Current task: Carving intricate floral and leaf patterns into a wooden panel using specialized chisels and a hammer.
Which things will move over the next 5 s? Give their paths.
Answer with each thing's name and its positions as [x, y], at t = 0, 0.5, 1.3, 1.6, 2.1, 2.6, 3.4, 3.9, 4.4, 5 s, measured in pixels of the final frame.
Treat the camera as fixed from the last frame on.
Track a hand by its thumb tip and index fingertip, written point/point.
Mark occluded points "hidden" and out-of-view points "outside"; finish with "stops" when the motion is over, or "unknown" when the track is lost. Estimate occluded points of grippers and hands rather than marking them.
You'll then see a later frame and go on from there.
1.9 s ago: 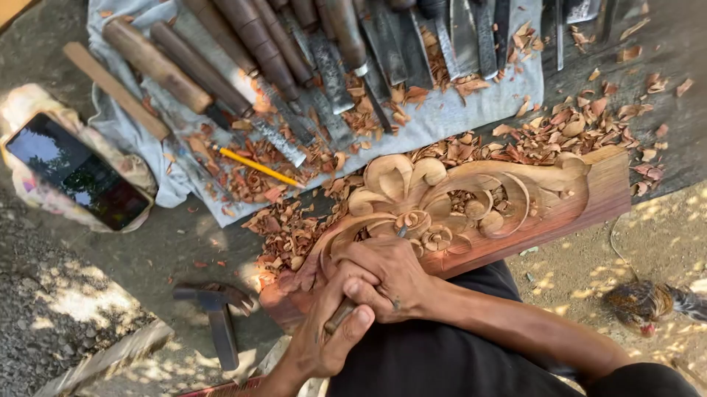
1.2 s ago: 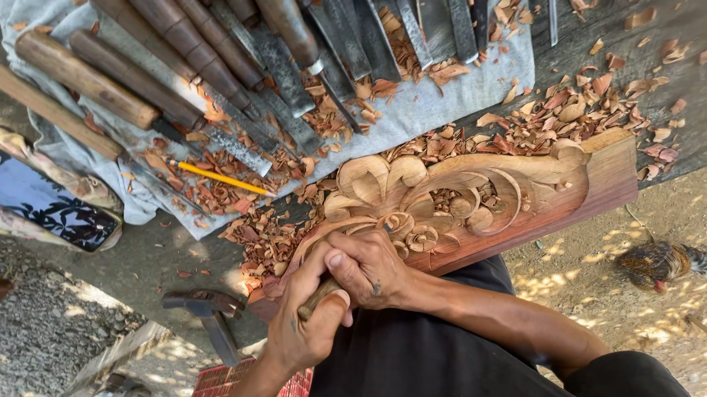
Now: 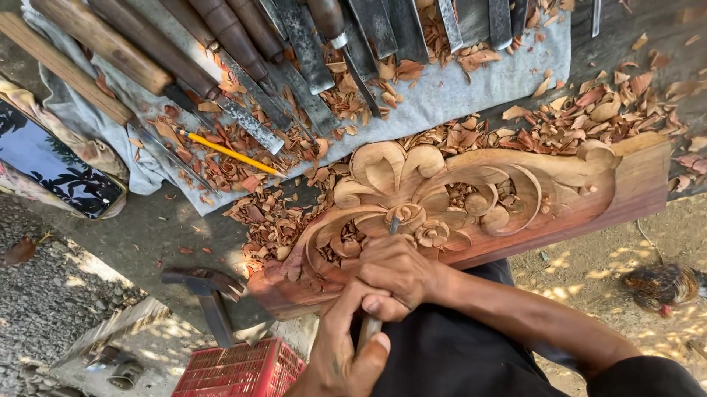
narrow wooden-handled carving chisel: [376, 309] [379, 304] [325, 271] [353, 337] [354, 283] [353, 288] [360, 342] [373, 305] [343, 274] [379, 223]
left hand: [381, 338]/[383, 298] [377, 332]/[387, 295] [315, 292]/[335, 280] [324, 364]/[345, 338] [345, 310]/[361, 291] [330, 312]/[353, 286] [363, 390]/[373, 295] [369, 338]/[386, 269] [326, 300]/[383, 242] [418, 239]/[411, 196]
right hand: [365, 296]/[372, 282] [369, 291]/[382, 284] [343, 285]/[349, 263] [352, 344]/[379, 310] [357, 275]/[355, 264] [349, 291]/[348, 261] [356, 332]/[369, 316] [365, 291]/[375, 287] [352, 266]/[348, 257] [379, 230]/[375, 205]

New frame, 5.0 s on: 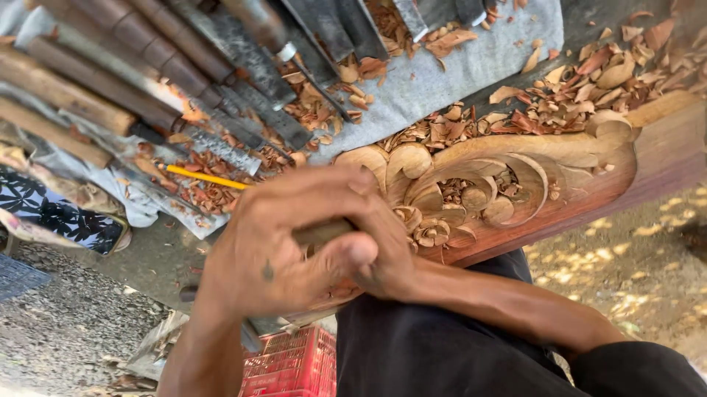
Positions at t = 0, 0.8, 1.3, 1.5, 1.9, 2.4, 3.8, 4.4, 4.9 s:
narrow wooden-handled carving chisel: [331, 234] [167, 328] [199, 319] [210, 320] [296, 229] [344, 184] [366, 200] [374, 192] [400, 191]
left hand: [356, 253]/[362, 201] [146, 339]/[167, 308] [173, 348]/[220, 290] [190, 350]/[234, 297] [278, 236]/[326, 190] [353, 188]/[387, 160] [373, 183]/[409, 175] [384, 195]/[421, 177] [431, 193]/[446, 181]
right hand: [337, 239]/[336, 211] [388, 251]/[399, 202] [373, 292]/[364, 243] [394, 250]/[400, 204] [428, 216]/[425, 176] [321, 216]/[295, 135] unknown

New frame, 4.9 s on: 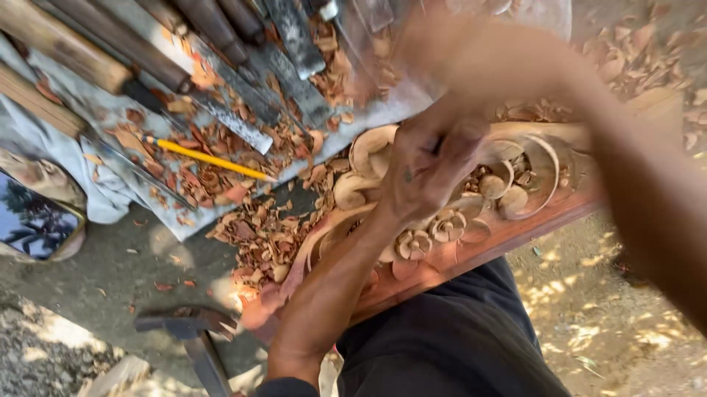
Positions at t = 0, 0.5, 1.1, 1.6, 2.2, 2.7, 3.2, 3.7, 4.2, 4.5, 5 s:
narrow wooden-handled carving chisel: [437, 143] hidden hidden [434, 101] hidden hidden [548, 233] [479, 120] [472, 120] [467, 120] [460, 120]
left hand: [482, 130]/[479, 135] [498, 140]/[496, 149] [504, 167]/[489, 157] [427, 102]/[449, 123] [446, 124]/[454, 135] [517, 181]/[511, 172] [527, 251]/[524, 243] [462, 154]/[468, 149] [490, 173]/[484, 141] [497, 207]/[494, 182] [438, 138]/[478, 137]
right hand: [371, 108]/[445, 120] [388, 94]/[429, 107] [491, 42]/[425, 53] [521, 52]/[483, 27] [467, 50]/[440, 120] [574, 126]/[508, 153] [628, 232]/[570, 193] [542, 119]/[480, 52] [517, 102]/[477, 158] [511, 110]/[473, 163] [648, 169]/[568, 102]

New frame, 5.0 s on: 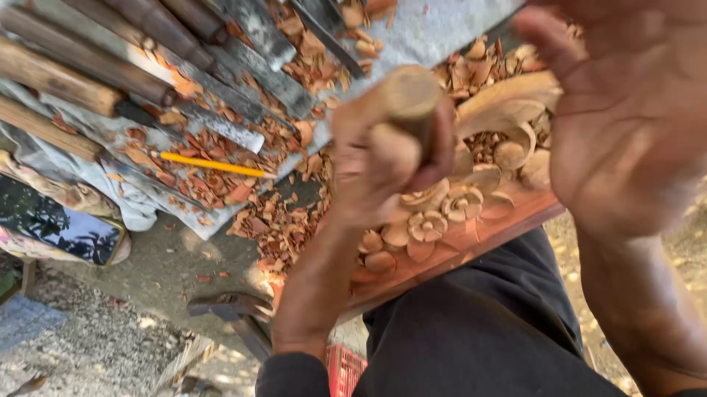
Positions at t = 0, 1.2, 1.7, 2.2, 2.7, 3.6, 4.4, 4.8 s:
narrow wooden-handled carving chisel: [413, 124] hidden [438, 125] [486, 178] [535, 231] [429, 184] [334, 317] [344, 281]
claw hammer: [239, 318] [239, 318] [239, 318] [239, 318] [239, 318] [251, 316] [231, 350] [184, 376]
left hand: [378, 157]/[449, 133] [506, 260]/[526, 244] [413, 144]/[455, 147] [483, 183]/[490, 169] [511, 260]/[504, 246] [256, 322]/[227, 319] [251, 341]/[244, 339] [251, 352]/[226, 358]
right hand: [654, 172]/[543, 82] [651, 303]/[524, 238] [573, 95]/[490, 21] [467, 124]/[441, 169] [700, 282]/[534, 251] [391, 204]/[393, 149] [320, 372]/[337, 325] [323, 324]/[344, 282]

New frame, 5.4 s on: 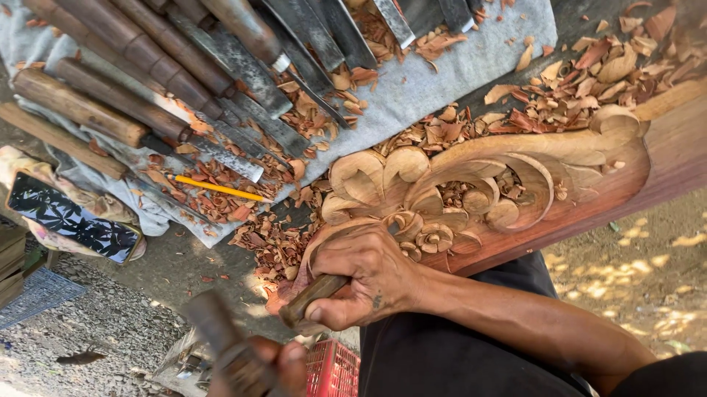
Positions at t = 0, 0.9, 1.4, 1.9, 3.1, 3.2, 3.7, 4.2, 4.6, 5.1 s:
narrow wooden-handled carving chisel: [334, 280] [481, 266] [448, 306] [472, 194] hidden hidden hidden [430, 138] [636, 109] [693, 112]
claw hammer: [234, 351] [211, 328] [241, 302] [221, 293] outside [255, 370] [324, 326] [288, 272] [225, 297] [239, 307]
left hand: [309, 337]/[265, 328] [236, 320]/[237, 326] [254, 314]/[262, 305] [239, 279]/[232, 286] outside/[211, 372] [295, 372]/[239, 349] [322, 320]/[297, 293] [307, 288]/[285, 268] [247, 292]/[243, 301] [263, 301]/[262, 310]
right hand: [319, 308]/[327, 281] [447, 276]/[461, 209] [427, 319]/[420, 315] [462, 223]/[462, 207] [439, 205]/[440, 180] [432, 218]/[431, 181] [447, 238]/[444, 207] [435, 214]/[423, 188] [552, 200]/[558, 193] [584, 139]/[606, 122]

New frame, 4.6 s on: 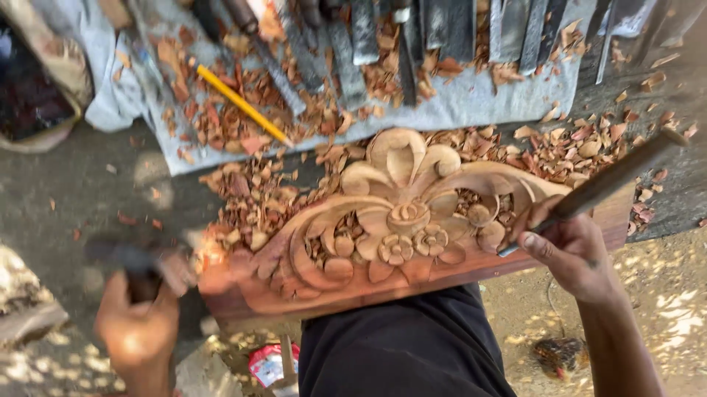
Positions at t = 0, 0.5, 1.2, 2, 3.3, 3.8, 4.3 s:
narrow wooden-handled carving chisel: [591, 193] [612, 207] [634, 174] [340, 366] [371, 290] [369, 270] [358, 276]
claw hammer: [139, 271] [121, 301] [131, 264] [141, 293] stops
left hand: [168, 274]/[155, 285] [157, 300]/[152, 312] [158, 264]/[134, 267] [346, 377]/[345, 334] [344, 328]/[352, 293] [370, 312]/[374, 287] [320, 305]/[332, 273]
right hand: [523, 244]/[526, 241] [547, 208]/[561, 201] [551, 184]/[562, 181] [370, 383]/[332, 299] [360, 332]/[358, 255] [352, 297]/[361, 231] [359, 312]/[360, 240]

